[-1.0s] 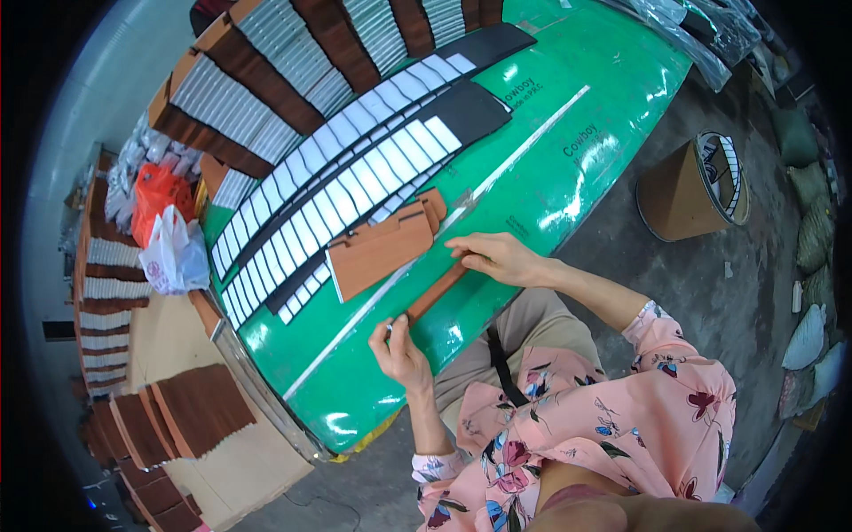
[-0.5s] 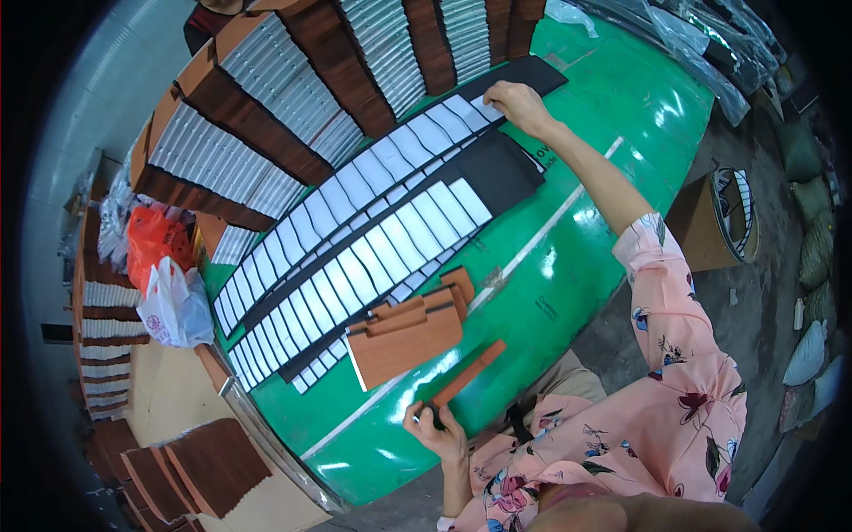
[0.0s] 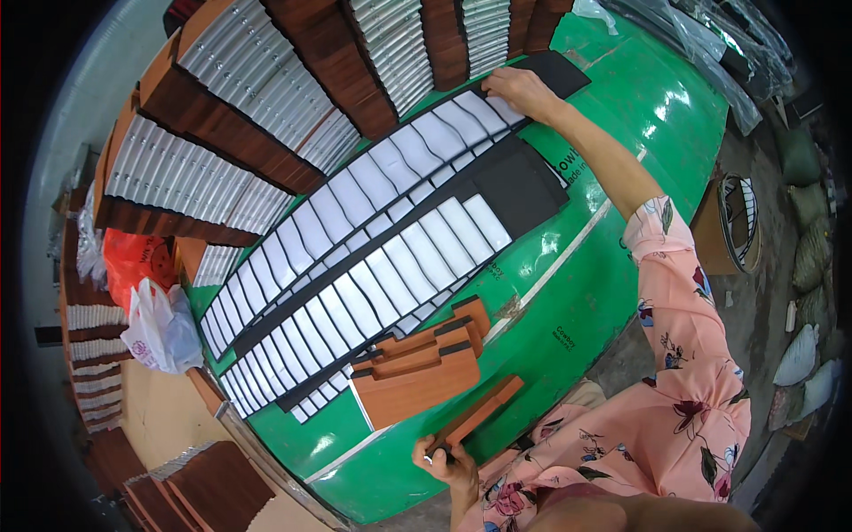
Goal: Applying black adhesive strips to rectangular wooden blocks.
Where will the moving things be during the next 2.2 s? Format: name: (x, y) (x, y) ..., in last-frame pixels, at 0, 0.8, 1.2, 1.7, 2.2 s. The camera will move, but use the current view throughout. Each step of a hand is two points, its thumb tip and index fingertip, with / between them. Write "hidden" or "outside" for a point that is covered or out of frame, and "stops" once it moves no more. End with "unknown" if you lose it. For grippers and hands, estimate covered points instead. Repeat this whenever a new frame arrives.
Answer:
narrow brown wooden block: (477, 415) (474, 395) (451, 412) (447, 417) (446, 419)
black adhesive strip: (505, 106) (555, 377) (537, 453) (486, 462) (476, 453)
left hand: (453, 442)/(436, 449) (445, 425)/(433, 425) (425, 437)/(411, 436) (483, 407)/(474, 400) (480, 408)/(477, 403)
right hand: (491, 95)/(488, 90) (551, 313)/(536, 319) (541, 383)/(521, 377) (502, 400)/(494, 392) (499, 399)/(488, 391)

